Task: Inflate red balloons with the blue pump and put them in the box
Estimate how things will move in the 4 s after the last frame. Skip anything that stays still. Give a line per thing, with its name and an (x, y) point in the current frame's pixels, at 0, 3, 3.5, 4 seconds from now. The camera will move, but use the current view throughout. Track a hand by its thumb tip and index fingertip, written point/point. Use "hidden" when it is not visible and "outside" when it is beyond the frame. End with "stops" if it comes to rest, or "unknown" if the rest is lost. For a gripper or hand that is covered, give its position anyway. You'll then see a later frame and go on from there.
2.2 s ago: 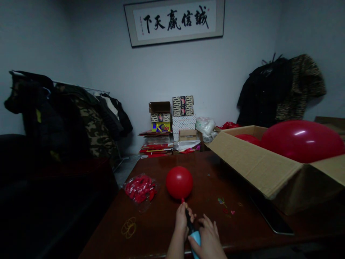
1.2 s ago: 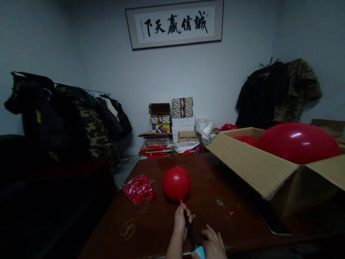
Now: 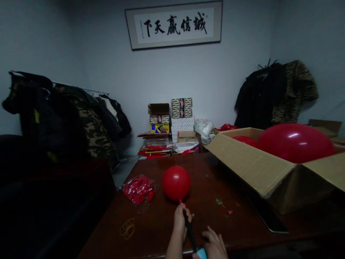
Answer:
blue and black hand pump: (194, 242) (191, 232) (192, 238) (195, 241)

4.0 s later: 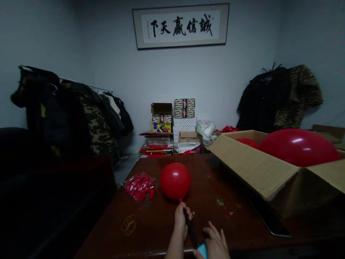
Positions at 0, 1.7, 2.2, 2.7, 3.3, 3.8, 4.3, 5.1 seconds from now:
right hand: (201, 247)/(202, 245) (191, 235)/(194, 227) unknown

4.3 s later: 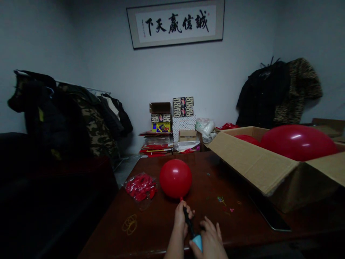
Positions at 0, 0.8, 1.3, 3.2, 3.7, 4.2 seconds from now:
red balloon: (175, 178) (173, 179) (176, 178) (182, 177) (177, 178) (177, 177)

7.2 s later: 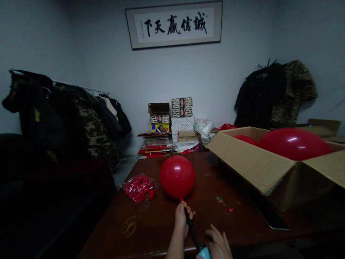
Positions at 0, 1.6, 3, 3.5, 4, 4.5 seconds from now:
blue and black hand pump: (197, 243) (195, 234) (197, 242) (192, 233) (194, 236) (197, 243)
right hand: (205, 251)/(205, 250) (193, 237)/(195, 229) (201, 249)/(202, 247) (191, 236)/(194, 225) unknown

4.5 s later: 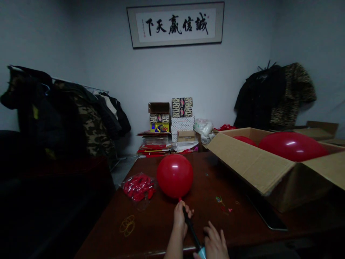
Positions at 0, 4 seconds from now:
blue and black hand pump: (196, 242) (192, 235)

